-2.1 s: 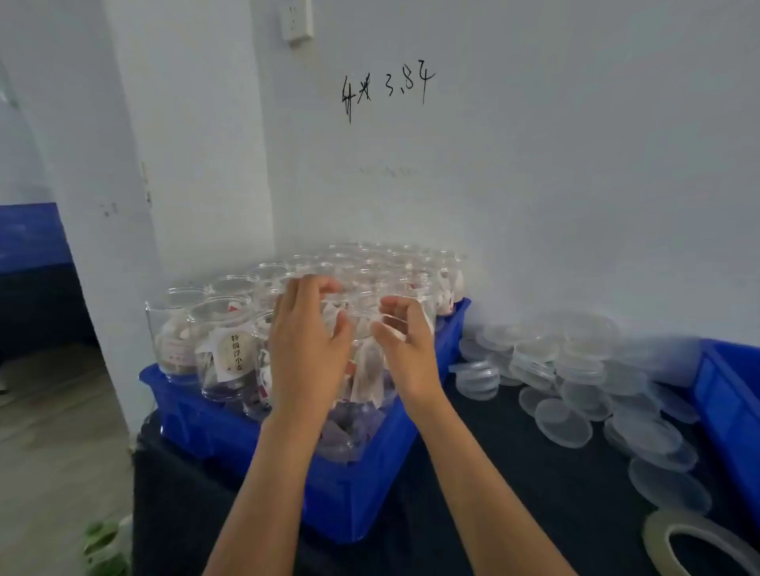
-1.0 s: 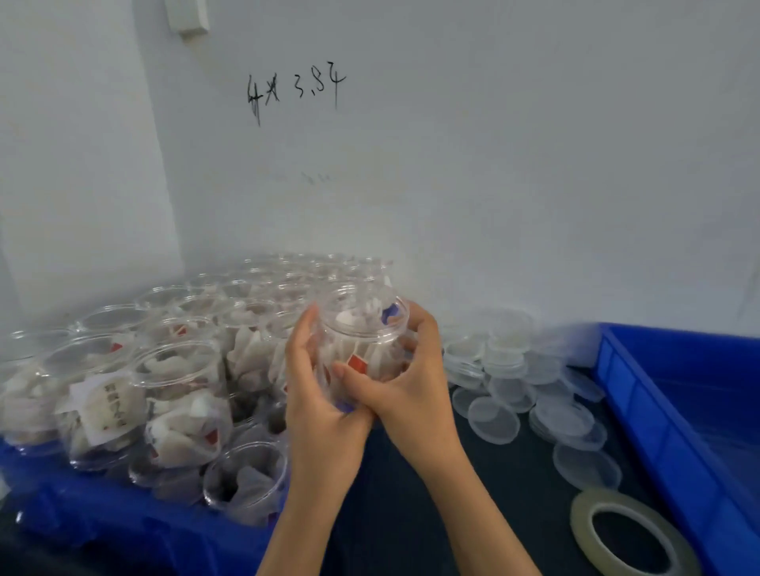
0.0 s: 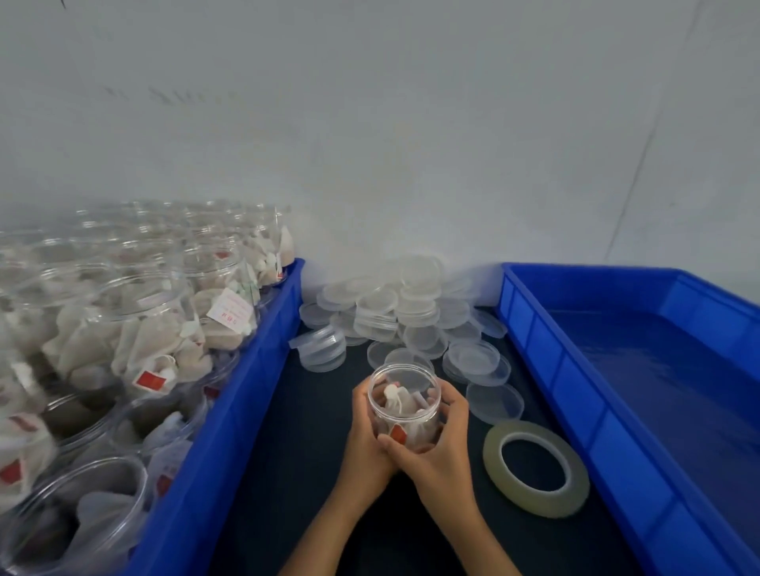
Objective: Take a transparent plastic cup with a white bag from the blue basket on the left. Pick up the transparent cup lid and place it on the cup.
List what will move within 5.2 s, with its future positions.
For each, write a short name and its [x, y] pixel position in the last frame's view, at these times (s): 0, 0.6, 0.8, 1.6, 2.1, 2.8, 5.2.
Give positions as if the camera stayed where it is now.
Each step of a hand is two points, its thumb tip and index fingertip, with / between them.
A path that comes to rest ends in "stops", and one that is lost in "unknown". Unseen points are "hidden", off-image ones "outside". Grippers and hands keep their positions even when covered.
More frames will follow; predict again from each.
clear plastic cup with white bags: [404, 411] [402, 413] [404, 408] [403, 412] [399, 423] [400, 435] [405, 456]
round transparent cup lid: [473, 356] [473, 356] [471, 357] [460, 315] [417, 368] [410, 389] [403, 375]
left hand: [425, 422]/[390, 376] [432, 457]/[387, 379] [432, 449]/[388, 373] [434, 445]/[388, 371] [431, 451]/[386, 375] [427, 465]/[397, 380] [394, 446]/[407, 409]
right hand: [376, 449]/[425, 382] [459, 351]/[470, 334] [455, 350]/[484, 325] [417, 328]/[452, 286] [405, 388]/[433, 357] [411, 423]/[387, 362] [376, 397]/[347, 325]

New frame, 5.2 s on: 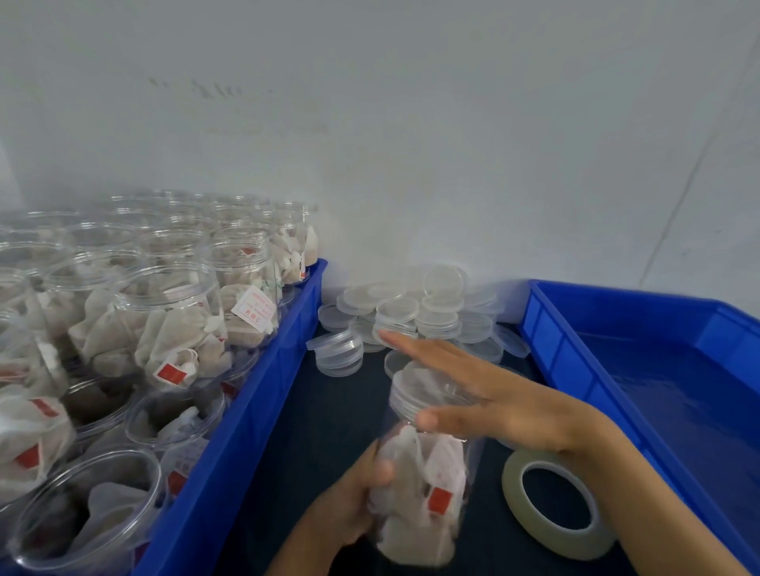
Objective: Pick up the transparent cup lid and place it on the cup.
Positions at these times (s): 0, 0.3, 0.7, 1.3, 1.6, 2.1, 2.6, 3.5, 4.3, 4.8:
clear plastic cup with white bags: [425, 477] [434, 477] [419, 486] [420, 471] [417, 441] [423, 487] [427, 425] [412, 419] [424, 423] [419, 420]
round transparent cup lid: [435, 393] [443, 391] [435, 400] [438, 390] [438, 390] [454, 408] [458, 372] [452, 376] [453, 389] [437, 381]
left hand: [417, 468]/[427, 426] [429, 471]/[446, 421] [419, 458]/[457, 441] [439, 473]/[433, 412] [456, 481]/[416, 395] [441, 481]/[465, 427] [407, 416]/[452, 429] [400, 418]/[404, 395] [399, 419]/[428, 413] [373, 403]/[416, 419]
right hand: [405, 415]/[377, 334] [409, 397]/[385, 362] [412, 408]/[373, 379] [409, 399]/[380, 366] [415, 403]/[407, 353] [437, 433]/[400, 384] [430, 391]/[415, 339] [431, 367]/[422, 332] [438, 395]/[417, 343] [416, 373]/[397, 352]

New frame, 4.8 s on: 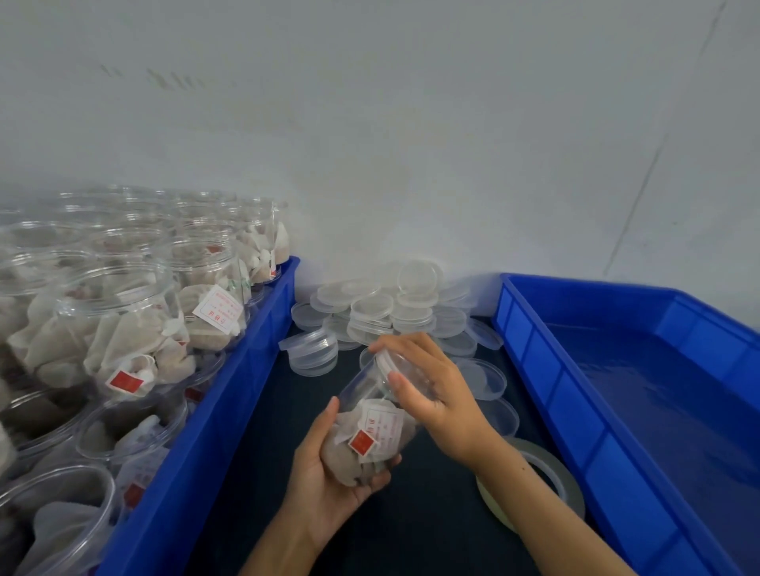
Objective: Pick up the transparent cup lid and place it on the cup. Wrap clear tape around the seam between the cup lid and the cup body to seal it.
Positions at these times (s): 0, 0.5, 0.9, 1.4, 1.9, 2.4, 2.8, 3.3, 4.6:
clear plastic cup with white bags: [374, 422] [401, 409] [394, 435] [436, 435] [436, 435] [436, 435] [436, 435] [436, 435] hidden
round transparent cup lid: [406, 378] [401, 359] [386, 392] [388, 390] [388, 390] [388, 390] [388, 390] [388, 390] hidden
roll of clear tape: [530, 487] [530, 487] [530, 487] [535, 491] [548, 440] [469, 391] [464, 375] [468, 381] [479, 395]
left hand: [344, 402]/[389, 417] [410, 457]/[375, 381] [409, 461]/[369, 382] [425, 458]/[438, 439] [508, 419]/[498, 363] [463, 390]/[469, 371] [438, 385]/[441, 374] [432, 394]/[440, 391] [429, 395]/[430, 406]
right hand: [386, 370]/[367, 349] [370, 371]/[364, 332] [349, 428]/[368, 339] [496, 532]/[512, 493] [555, 436]/[513, 435] [455, 398]/[433, 384] [427, 407]/[429, 367] [411, 426]/[439, 353] [416, 420]/[457, 349]

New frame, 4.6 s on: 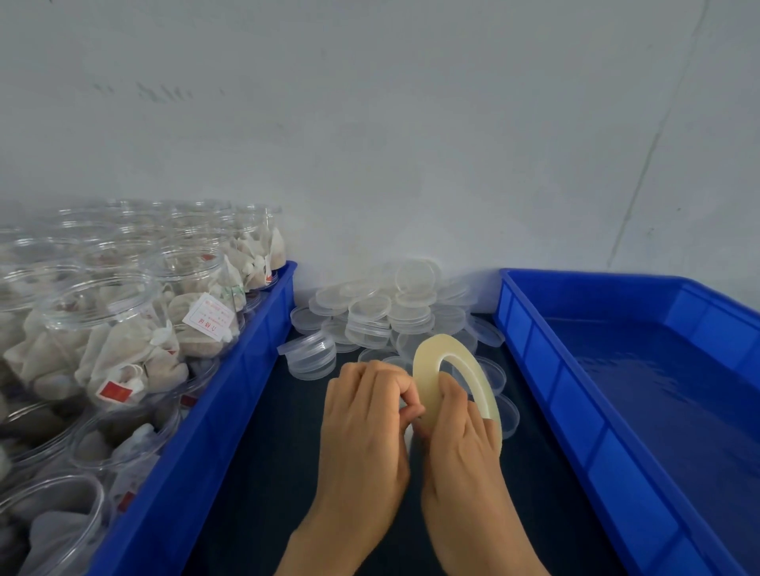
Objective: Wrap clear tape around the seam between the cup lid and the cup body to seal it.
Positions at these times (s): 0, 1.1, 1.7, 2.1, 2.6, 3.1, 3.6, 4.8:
clear plastic cup with white bags: hidden [378, 436] [367, 458] [366, 457] [366, 456] [369, 457] [369, 458] [377, 465]
roll of clear tape: [457, 394] [481, 404] [429, 399] [424, 395] [423, 393] [443, 405] [449, 410] hidden
left hand: [412, 396]/[414, 407] [410, 471]/[347, 366] [405, 454]/[365, 383] [379, 392]/[374, 390] [370, 395]/[373, 387] [375, 397]/[374, 387] [387, 404]/[370, 388] [411, 418]/[379, 398]
right hand: [404, 421]/[443, 348] [457, 404]/[460, 427] [415, 397]/[416, 416] [404, 388]/[406, 411] [390, 391]/[395, 415] [392, 393]/[393, 412] [390, 394]/[389, 416] [399, 401]/[428, 426]

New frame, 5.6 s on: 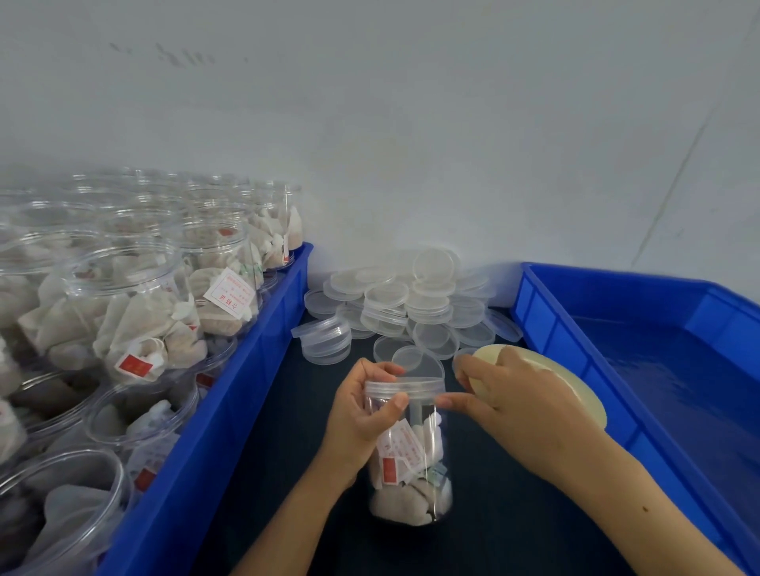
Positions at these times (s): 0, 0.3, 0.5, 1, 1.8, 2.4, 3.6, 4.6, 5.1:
clear plastic cup with white bags: [407, 455] [408, 456] [407, 456] [405, 458] [405, 463] [392, 462] [371, 457] [370, 460] [353, 459]
round transparent cup lid: [405, 386] [405, 388] [404, 388] [401, 389] [410, 394] [387, 393] [381, 390] [375, 390] [363, 391]
roll of clear tape: [537, 392] [537, 394] [525, 396] hidden hidden [460, 413] hidden [487, 399] [461, 389]
left hand: [408, 398]/[395, 385] [412, 403]/[396, 387] [407, 400]/[394, 386] [397, 400]/[389, 388] [425, 421]/[419, 381] [423, 404]/[379, 386] [382, 398]/[377, 372] [400, 397]/[376, 386] [367, 392]/[356, 389]
right hand: [447, 393]/[456, 380] [451, 388]/[457, 370] [430, 386]/[459, 388] [427, 384]/[441, 407] [416, 396]/[408, 387] [430, 407]/[422, 378] [419, 394]/[403, 341] [431, 398]/[424, 356] [410, 393]/[380, 339]

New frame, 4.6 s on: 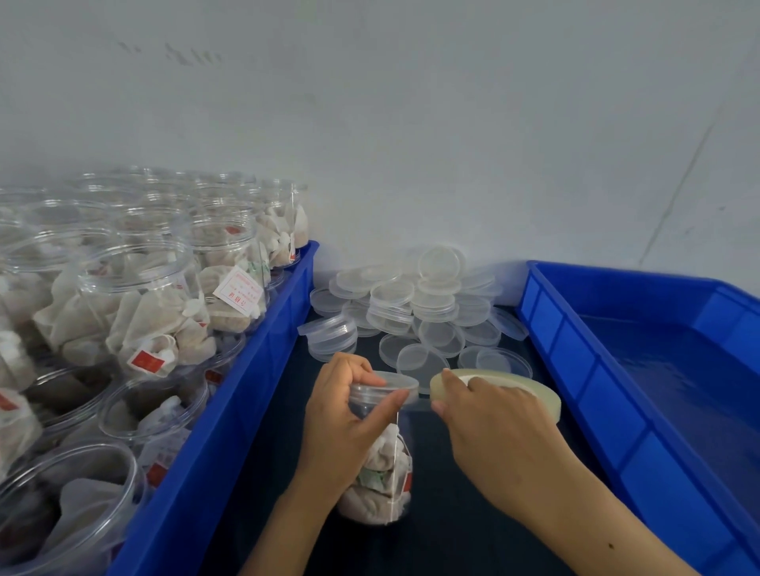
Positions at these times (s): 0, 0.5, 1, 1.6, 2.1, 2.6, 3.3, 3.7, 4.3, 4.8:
clear plastic cup with white bags: [379, 456] [362, 455] [362, 457] [353, 452] [349, 454] [341, 455] [329, 452] [328, 443] [375, 449] [383, 451]
round transparent cup lid: [384, 387] [371, 388] [370, 390] [356, 386] [353, 386] [352, 388] [332, 386] [325, 377] [379, 383] [382, 387]
roll of clear tape: [495, 397] [469, 387] [474, 408] [457, 388] [456, 385] [448, 386] [404, 403] [402, 385] [443, 397] [446, 394]
left hand: [409, 394]/[385, 383] [376, 389]/[364, 386] [373, 387]/[368, 389] [371, 394]/[352, 382] [364, 395]/[346, 384] [354, 390]/[344, 384] [347, 387]/[326, 374] [329, 368]/[317, 373] [375, 378]/[364, 372] [401, 378]/[394, 385]
right hand: [439, 395]/[432, 354] [418, 390]/[388, 336] [424, 413]/[388, 348] [403, 384]/[419, 373] [425, 379]/[416, 333] [443, 392]/[385, 354] [413, 396]/[361, 347] [402, 377]/[355, 332] [439, 384]/[399, 334] [433, 389]/[396, 342]

